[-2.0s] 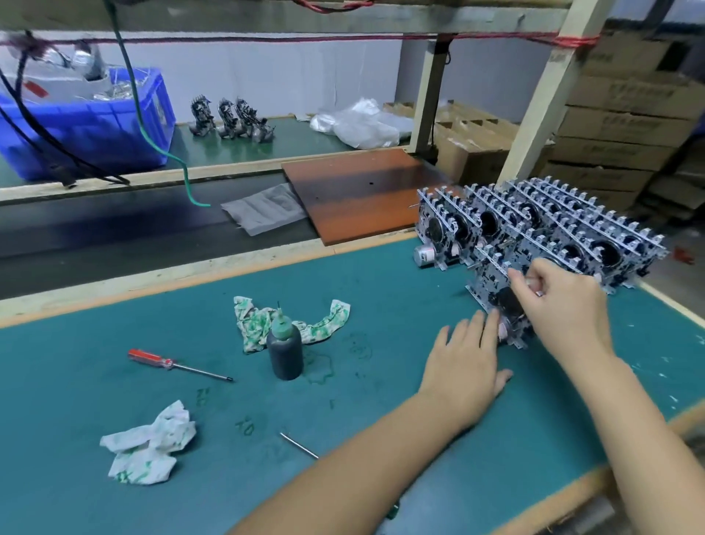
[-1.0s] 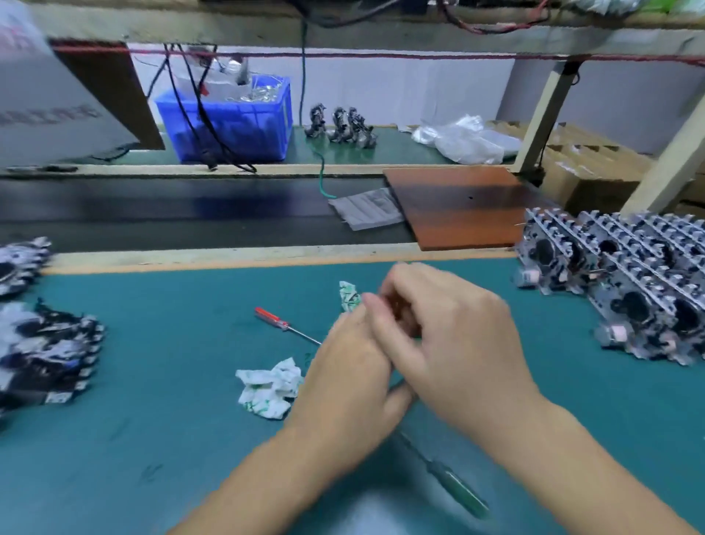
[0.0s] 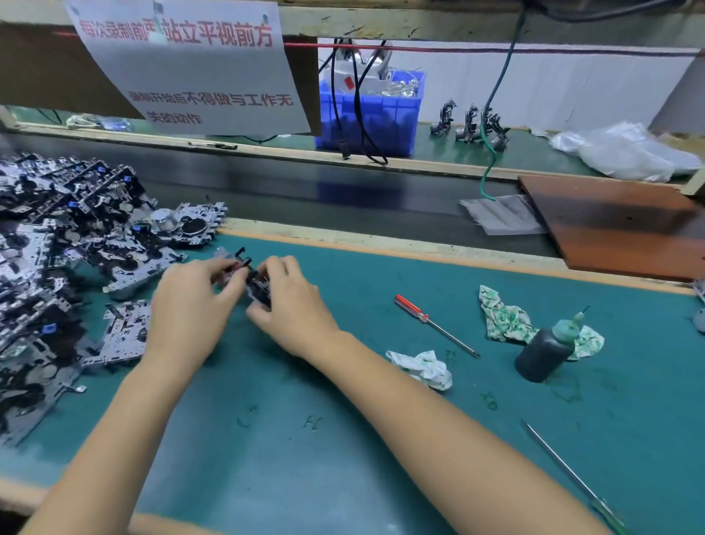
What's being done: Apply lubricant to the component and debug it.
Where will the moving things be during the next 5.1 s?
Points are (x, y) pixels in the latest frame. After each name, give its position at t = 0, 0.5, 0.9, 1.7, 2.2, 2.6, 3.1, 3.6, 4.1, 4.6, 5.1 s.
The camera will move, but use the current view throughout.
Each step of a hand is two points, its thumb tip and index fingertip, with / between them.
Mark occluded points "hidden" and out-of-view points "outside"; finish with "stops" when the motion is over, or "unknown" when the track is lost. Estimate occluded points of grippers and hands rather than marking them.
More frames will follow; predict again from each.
metal cassette mechanism: (249, 281) (505, 444) (577, 479) (572, 473) (585, 474) (556, 470) (578, 478) outside (545, 451) (529, 461) (529, 461)
green-handled screwdriver: (582, 485) (582, 485) (582, 485) (582, 485) (582, 485) (582, 485) (582, 485) (582, 485) (582, 485) (620, 522) outside
crumpled white tissue: (422, 368) (422, 368) (422, 368) (422, 368) (429, 364) (408, 354) stops
left hand: (239, 268)/(238, 264) (524, 359)/(495, 332) outside/(541, 387) outside/(497, 366) outside/(508, 371) outside/(497, 360) (503, 531)/(509, 376) (527, 398)/(514, 397) (459, 367)/(534, 414) (451, 381)/(527, 428) (452, 383)/(523, 430)
right hand: (253, 300)/(263, 274) (471, 414)/(466, 388) (553, 435)/(554, 465) (575, 429)/(572, 451) (576, 429)/(574, 452) (581, 427)/(579, 449) (526, 531)/(508, 379) (632, 519)/(533, 440) (610, 420)/(622, 436) (557, 453)/(571, 512) (548, 473)/outside

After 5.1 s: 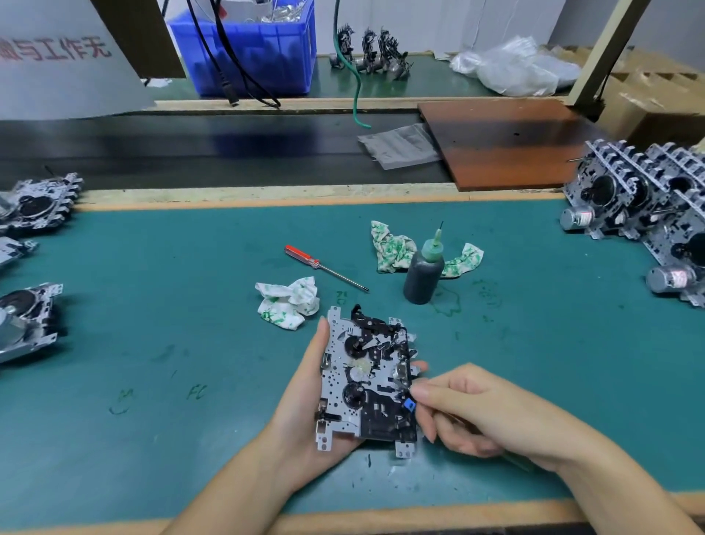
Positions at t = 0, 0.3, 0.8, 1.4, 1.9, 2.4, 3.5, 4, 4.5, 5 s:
metal cassette mechanism: (368, 379) (370, 380) (374, 379) (377, 381) (373, 366) (364, 376) (391, 385) stops
green-handled screwdriver: (468, 425) (473, 431) (478, 438) (485, 424) (498, 414) (476, 348) (509, 372) stops
left hand: (331, 321)/(403, 350) (333, 321)/(403, 350) (336, 317)/(405, 347) (343, 319)/(406, 346) (315, 308)/(402, 337) (333, 315)/(414, 348) (399, 451)/(327, 442) (395, 477)/(319, 446) (372, 443)/(307, 445) (379, 448)/(311, 443)
right hand: (407, 384)/(428, 437) (404, 380)/(442, 446) (404, 381)/(447, 449) (402, 385)/(470, 429) (448, 347)/(467, 392) (455, 328)/(442, 360) (423, 421)/(465, 408) (417, 433)/(472, 417) (422, 422)/(471, 413) (426, 429)/(469, 418)

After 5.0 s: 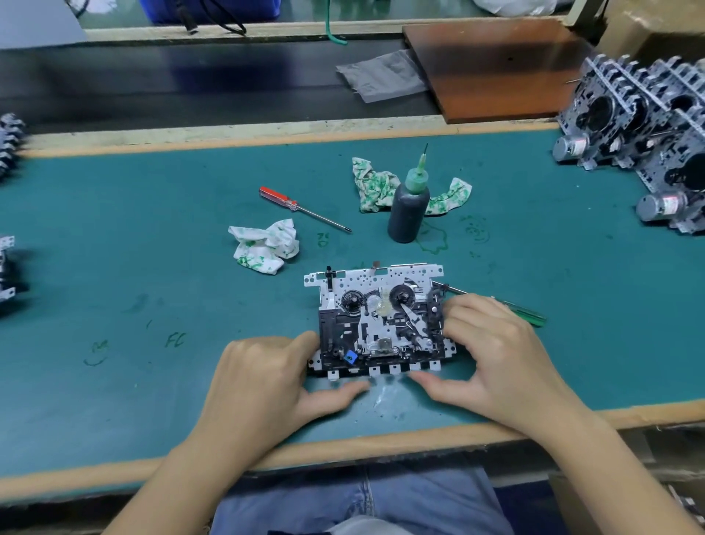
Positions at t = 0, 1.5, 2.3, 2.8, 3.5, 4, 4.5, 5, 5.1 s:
metal cassette mechanism: (380, 321) (380, 322) (381, 320) (380, 324) (377, 320) (382, 324) (352, 294) stops
left hand: (364, 381)/(295, 381) (354, 374)/(285, 377) (371, 389)/(287, 378) (358, 392)/(292, 387) (367, 374)/(301, 378) (377, 389)/(317, 377) (356, 341)/(290, 364) (360, 347)/(324, 350) (359, 347)/(323, 350)
right hand: (411, 362)/(454, 350) (405, 366)/(455, 355) (406, 363)/(455, 350) (406, 358)/(457, 351) (400, 369)/(451, 354) (405, 361)/(455, 349) (432, 264)/(423, 274) (384, 209)/(416, 188) (392, 196)/(421, 189)

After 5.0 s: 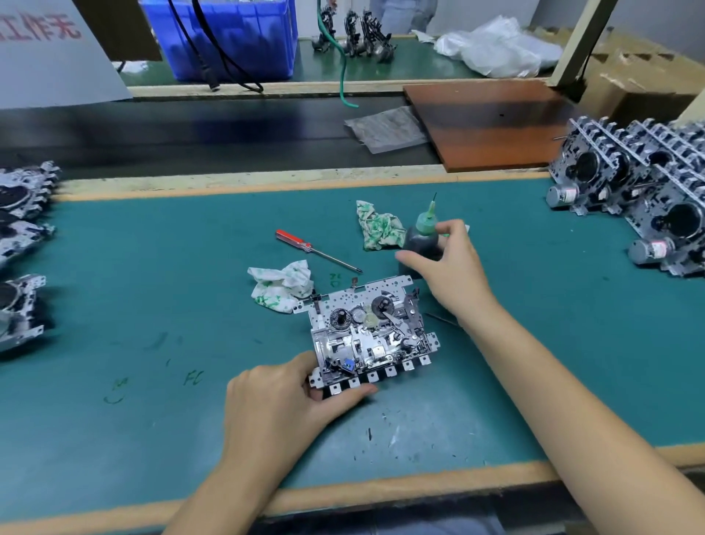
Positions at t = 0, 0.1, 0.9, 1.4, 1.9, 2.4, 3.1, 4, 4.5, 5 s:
metal cassette mechanism: (367, 334) (366, 333) (366, 333) (363, 333) (364, 333) (367, 333) (367, 331) (380, 359) (384, 385) (386, 380)
dark lubricant bottle with green nozzle: (421, 245) (424, 246) (518, 301) (482, 315) (481, 316) (492, 317) (441, 260) (445, 267) stops
left hand: (376, 386)/(338, 389) (375, 387)/(337, 388) (374, 382)/(328, 392) (373, 380)/(318, 398) (373, 384)/(330, 392) (373, 381)/(325, 393) (372, 375)/(321, 395) (326, 348)/(289, 420) (328, 353)/(310, 355) (406, 370)/(407, 364)
right hand: (393, 251)/(422, 233) (401, 241)/(427, 234) (536, 275)/(500, 284) (480, 296)/(460, 307) (476, 297)/(461, 308) (493, 298)/(477, 301) (426, 265)/(447, 248) (428, 346)/(471, 382) (439, 367)/(453, 365) (423, 366)/(418, 352)

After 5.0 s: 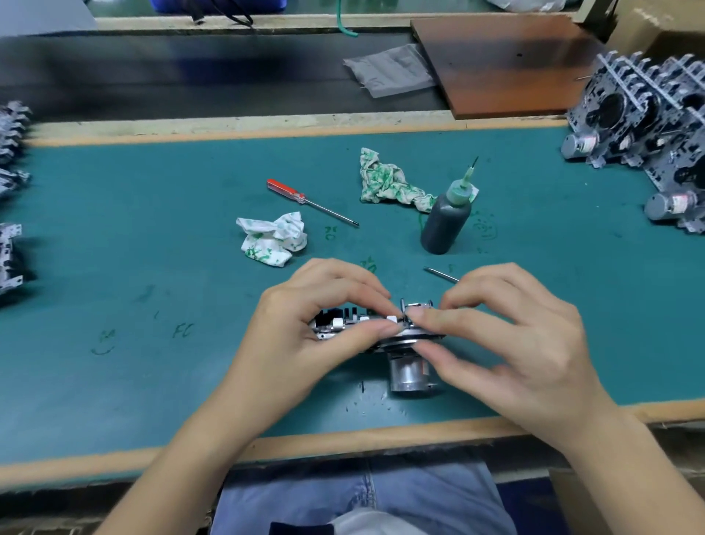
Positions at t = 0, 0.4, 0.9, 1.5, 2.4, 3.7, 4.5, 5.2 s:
metal cassette mechanism: (380, 333) (381, 330) (384, 330) (387, 327) (399, 321) (403, 324) (409, 327) (402, 324)
left hand: (402, 322)/(402, 316) (399, 318)/(395, 305) (399, 318)/(394, 319) (400, 322)/(398, 319) (429, 310)/(425, 298) (427, 313)/(432, 301) (435, 310)/(441, 305) (380, 320)/(391, 309)
right hand: (419, 319)/(416, 305) (422, 320)/(415, 300) (413, 332)/(410, 306) (399, 351)/(403, 314) (412, 342)/(408, 298) (426, 364)/(425, 299) (430, 343)/(438, 309) (408, 319)/(455, 316)

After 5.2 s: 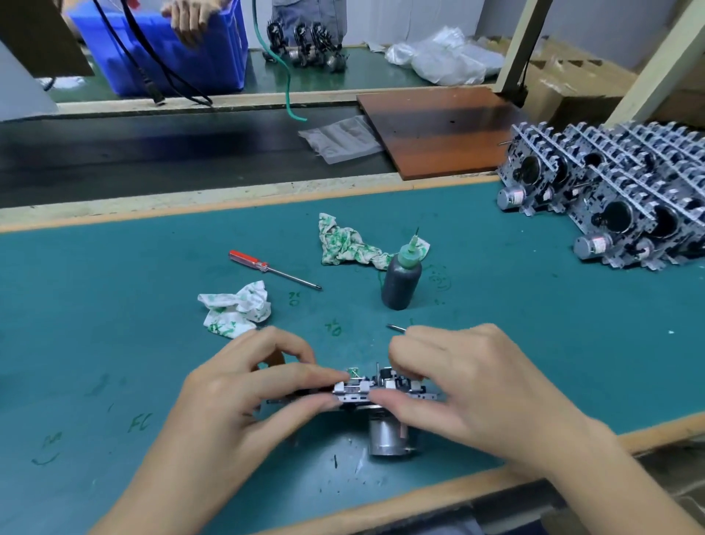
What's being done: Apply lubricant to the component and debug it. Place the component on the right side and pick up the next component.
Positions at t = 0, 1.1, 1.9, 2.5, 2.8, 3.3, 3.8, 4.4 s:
metal cassette mechanism: (363, 397) outside outside hidden hidden hidden hidden hidden
metal cassette mechanism: outside outside outside outside outside outside (181, 377) (345, 379)
left hand: (340, 399)/(352, 383) outside outside (333, 326)/(366, 319) (28, 396)/(45, 373) outside (150, 464)/(151, 380) (329, 417)/(349, 337)
right hand: (369, 391)/(414, 381) outside outside (288, 283)/(314, 289) outside/(11, 360) outside (166, 456)/(217, 442) (372, 359)/(406, 384)

